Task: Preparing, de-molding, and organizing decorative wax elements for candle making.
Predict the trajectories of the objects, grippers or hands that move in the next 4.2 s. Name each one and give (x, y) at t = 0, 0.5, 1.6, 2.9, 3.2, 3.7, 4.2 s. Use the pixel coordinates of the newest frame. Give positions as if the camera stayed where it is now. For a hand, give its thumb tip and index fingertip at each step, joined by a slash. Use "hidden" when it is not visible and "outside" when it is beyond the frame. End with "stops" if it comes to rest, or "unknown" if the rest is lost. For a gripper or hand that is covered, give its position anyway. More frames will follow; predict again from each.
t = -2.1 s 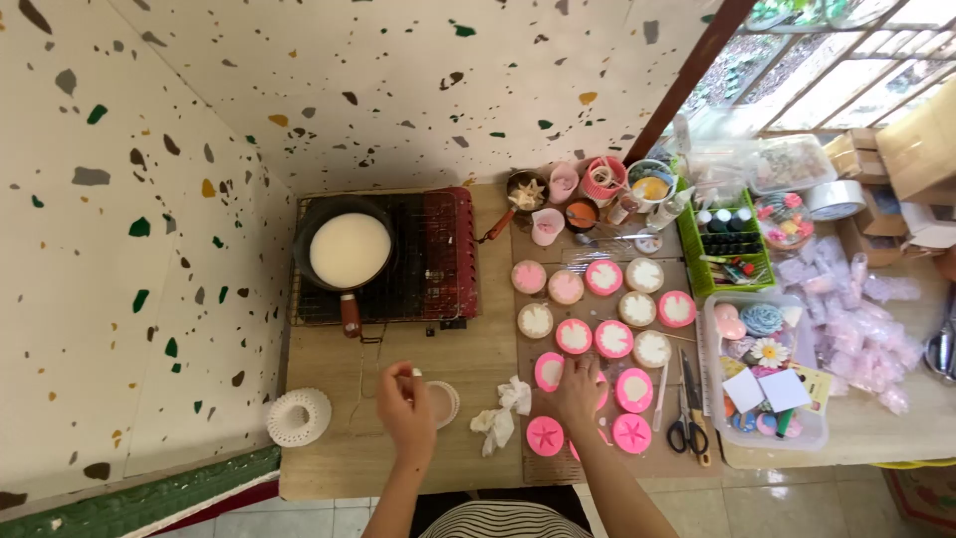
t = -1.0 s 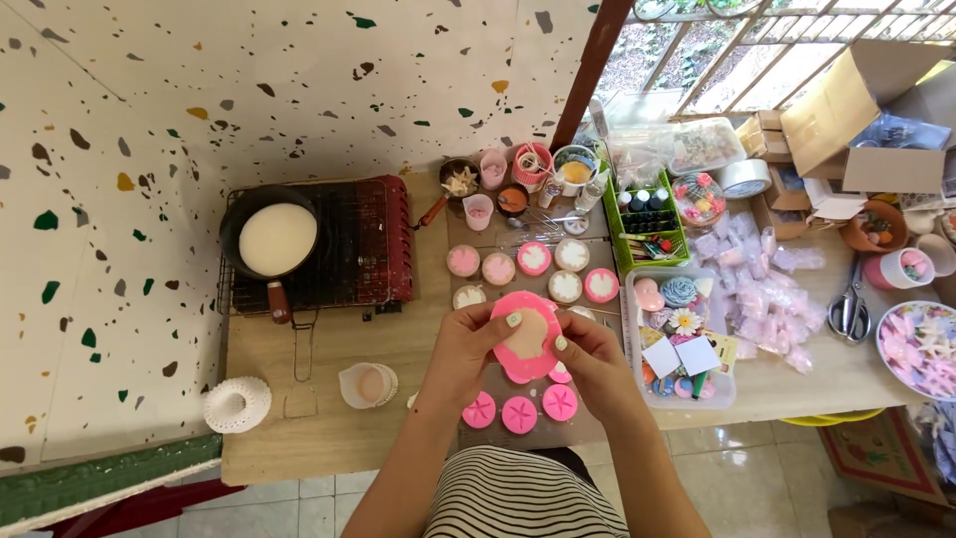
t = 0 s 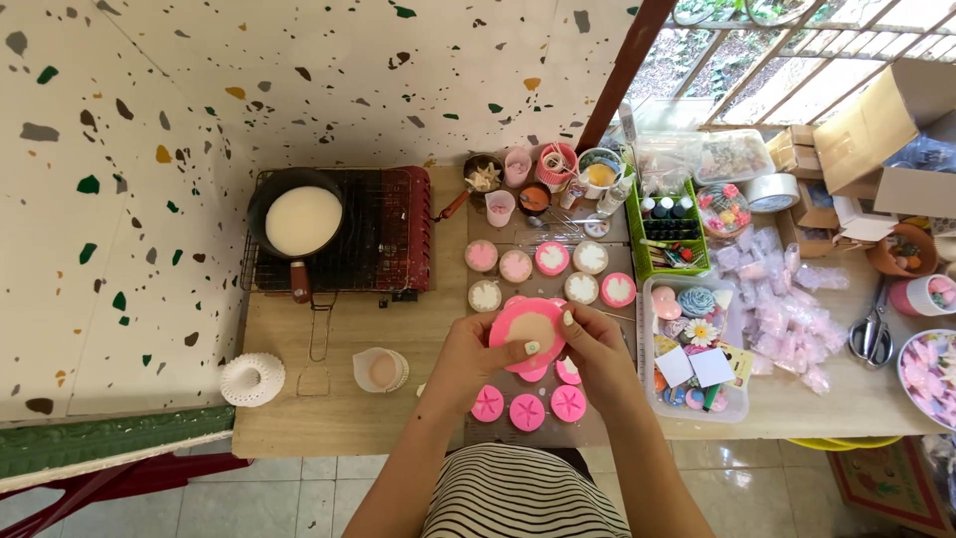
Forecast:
pink oval silicone mold: (527, 333) (521, 320) (528, 333) (537, 312) (542, 324) stops
cream wax seashell: (530, 332) (522, 320) (528, 336) (534, 312) (545, 326) (546, 330) (553, 332)
left hand: (534, 347)/(533, 330) (517, 325)/(516, 311) (531, 340)/(532, 320) (499, 300)/(515, 305) (512, 310)/(527, 313) stops
right hand: (563, 316)/(549, 320) (558, 321)/(542, 314) (555, 318)/(541, 325) (563, 326)/(580, 303) (533, 353)/(559, 298) stops

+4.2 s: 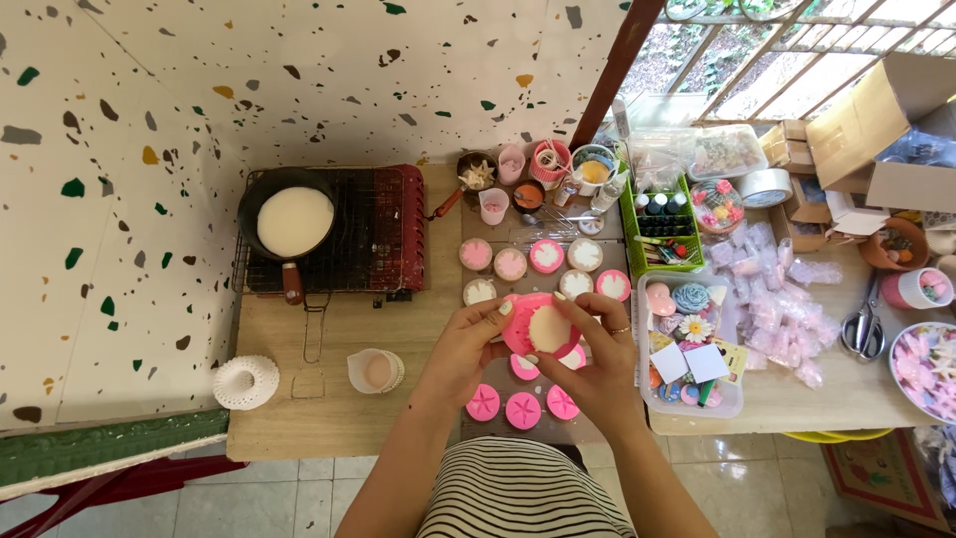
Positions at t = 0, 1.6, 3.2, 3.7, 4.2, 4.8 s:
pink oval silicone mold: (533, 324) (479, 330) hidden hidden hidden (466, 320)
cream wax seashell: (550, 329) (614, 305) outside outside outside hidden
left hand: (505, 306)/(527, 306) (470, 320)/(470, 320) unknown
right hand: (535, 353)/(558, 299) (618, 333)/(611, 320) (926, 389)/(931, 386) (928, 404)/(938, 406) (853, 399)/(838, 393) (561, 345)/(560, 336)

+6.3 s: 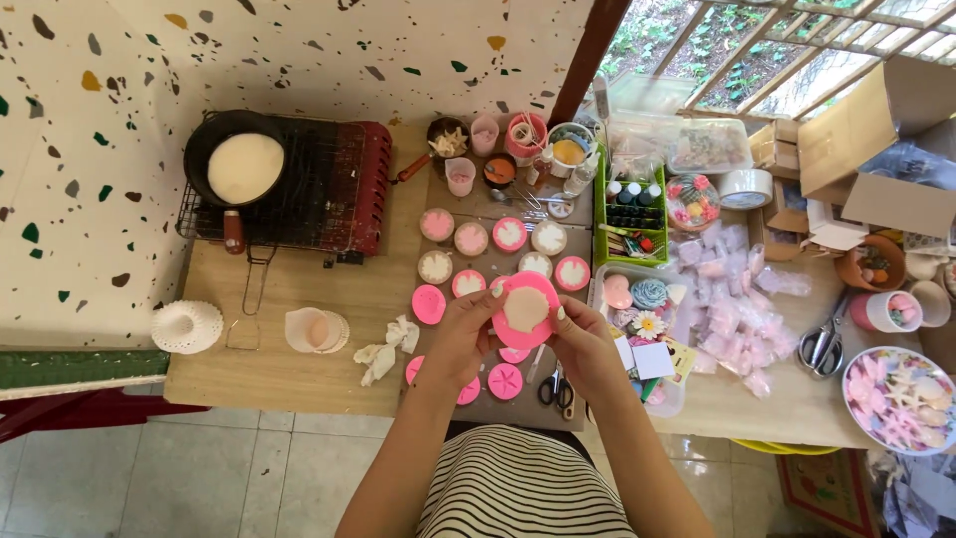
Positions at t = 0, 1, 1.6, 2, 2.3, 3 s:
cream wax seashell: (526, 308) (545, 312) (541, 311) (547, 311) (547, 309) (590, 297)
left hand: (495, 290)/(513, 296) (514, 316)/(506, 266) (516, 310)/(518, 301) (510, 310)/(514, 300) (513, 308)/(515, 301) (503, 307)/(499, 302)
right hand: (560, 309)/(539, 300) (574, 283)/(548, 284) (523, 334)/(558, 286) (527, 333)/(563, 284) (540, 327)/(563, 293) (627, 300)/(605, 291)

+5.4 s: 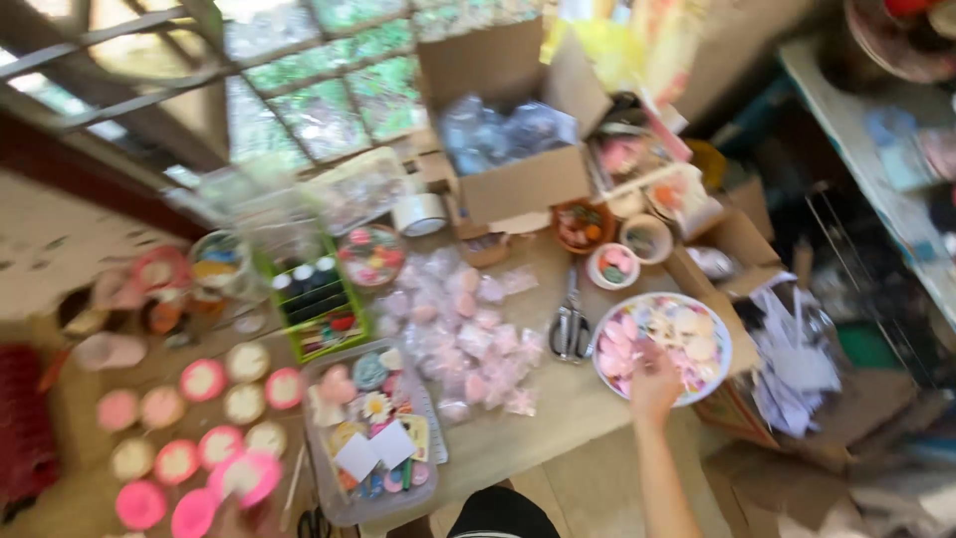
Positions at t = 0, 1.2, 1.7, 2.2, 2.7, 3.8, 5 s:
pink oval silicone mold: (243, 478) outside outside outside outside outside (267, 467)
cream wax seashell: (241, 477) outside outside outside outside (128, 523) (603, 424)
left hand: (263, 513)/(256, 496) outside outside outside outside outside/(110, 529) (274, 468)/(269, 470)
right hand: (640, 359)/(641, 344) outside (83, 503)/(82, 513) outside outside outside/(128, 521) (595, 445)/(614, 418)

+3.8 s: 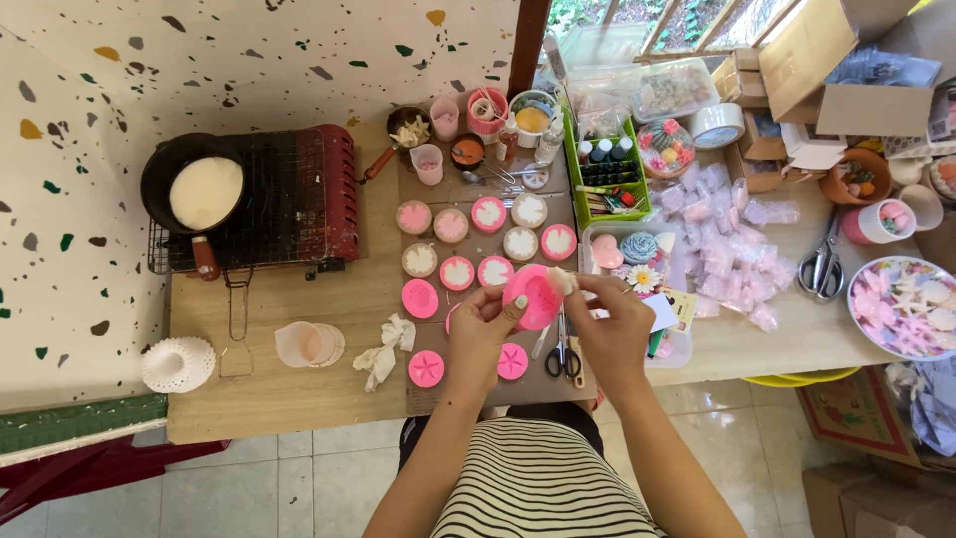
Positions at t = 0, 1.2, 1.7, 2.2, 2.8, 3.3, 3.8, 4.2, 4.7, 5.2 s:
pink oval silicone mold: (420, 299) (420, 299) (420, 299) (420, 299) (420, 299) (420, 299) (420, 299) (420, 299) (396, 291) (405, 303)
pink oval silicone mold: (530, 296) (493, 323) hidden hidden (492, 305) (459, 313) (450, 311) (466, 312) (465, 302) (461, 299)
cream wax seashell: (562, 281) (868, 357) (906, 354) (861, 328) (868, 307) hidden hidden hidden hidden hidden
left hand: (522, 299)/(518, 289) (471, 333)/(465, 334) unknown
right hand: (570, 288)/(574, 276) (861, 371)/(880, 355) (900, 358)/(926, 364) (874, 342)/(891, 337) (885, 324)/(897, 313) (748, 280)/(748, 273) (481, 317)/(480, 316) (498, 320)/(502, 316) (499, 326)/(505, 308) (484, 345)/(503, 307)

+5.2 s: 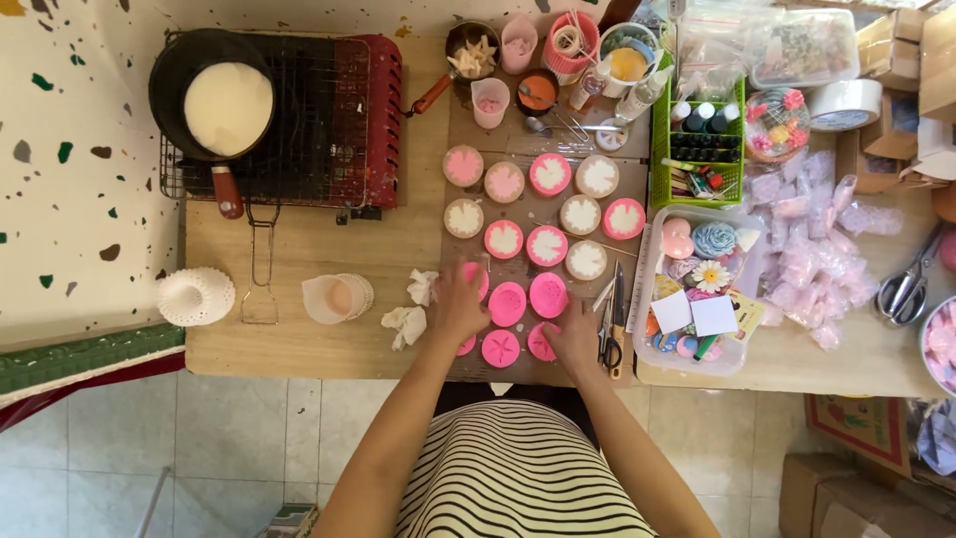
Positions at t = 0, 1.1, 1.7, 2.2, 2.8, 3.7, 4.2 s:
translucent round mold with white wax: (586, 260) (584, 254) (585, 256) (557, 263) (559, 267) (555, 256) (515, 246)
left hand: (487, 312)/(483, 263) (472, 288)/(466, 288) (509, 280)/(502, 283) (549, 265)/(548, 248) (555, 269)/(552, 252) (558, 258)/(547, 246) (513, 244)/(498, 232)
right hand: (543, 327)/(570, 290) (566, 271)/(607, 242) (570, 277)/(603, 244) (590, 286)/(582, 239) (590, 280)/(584, 251) (579, 261)/(577, 241) (562, 208)/(550, 207)

